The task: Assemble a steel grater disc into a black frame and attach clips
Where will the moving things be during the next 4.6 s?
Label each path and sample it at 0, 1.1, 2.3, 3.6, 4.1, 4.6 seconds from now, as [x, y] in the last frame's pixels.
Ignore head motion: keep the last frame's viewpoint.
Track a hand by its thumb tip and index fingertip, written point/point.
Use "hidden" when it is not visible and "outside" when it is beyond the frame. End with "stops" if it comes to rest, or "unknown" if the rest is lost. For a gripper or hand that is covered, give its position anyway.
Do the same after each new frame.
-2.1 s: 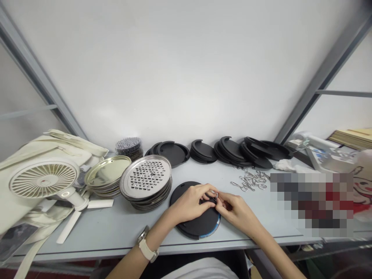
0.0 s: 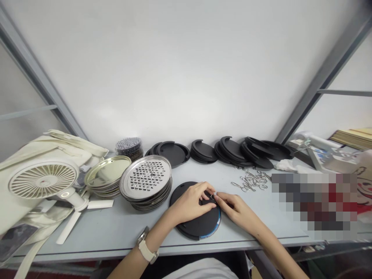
left hand: [216, 208]/[216, 195] [215, 207]/[216, 195] [215, 207]/[217, 194] [216, 207]/[218, 192] [216, 207]/[218, 194] [211, 198]/[216, 197]
right hand: [215, 196]/[219, 210] [214, 196]/[212, 205] [217, 194]/[221, 206] [215, 195]/[217, 210] [216, 196]/[222, 208] [215, 198]/[221, 207]

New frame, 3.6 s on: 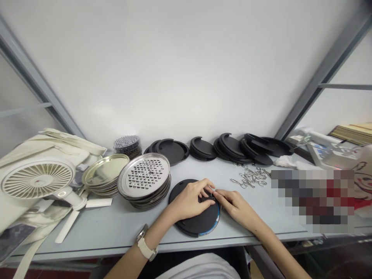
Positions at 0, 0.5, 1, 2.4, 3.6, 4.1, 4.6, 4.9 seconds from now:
left hand: [215, 204]/[217, 189] [215, 204]/[217, 191] [210, 195]/[215, 195] [215, 204]/[217, 193] stops
right hand: [214, 192]/[216, 207] [215, 193]/[221, 205] [214, 195]/[220, 204] [217, 197]/[225, 207] stops

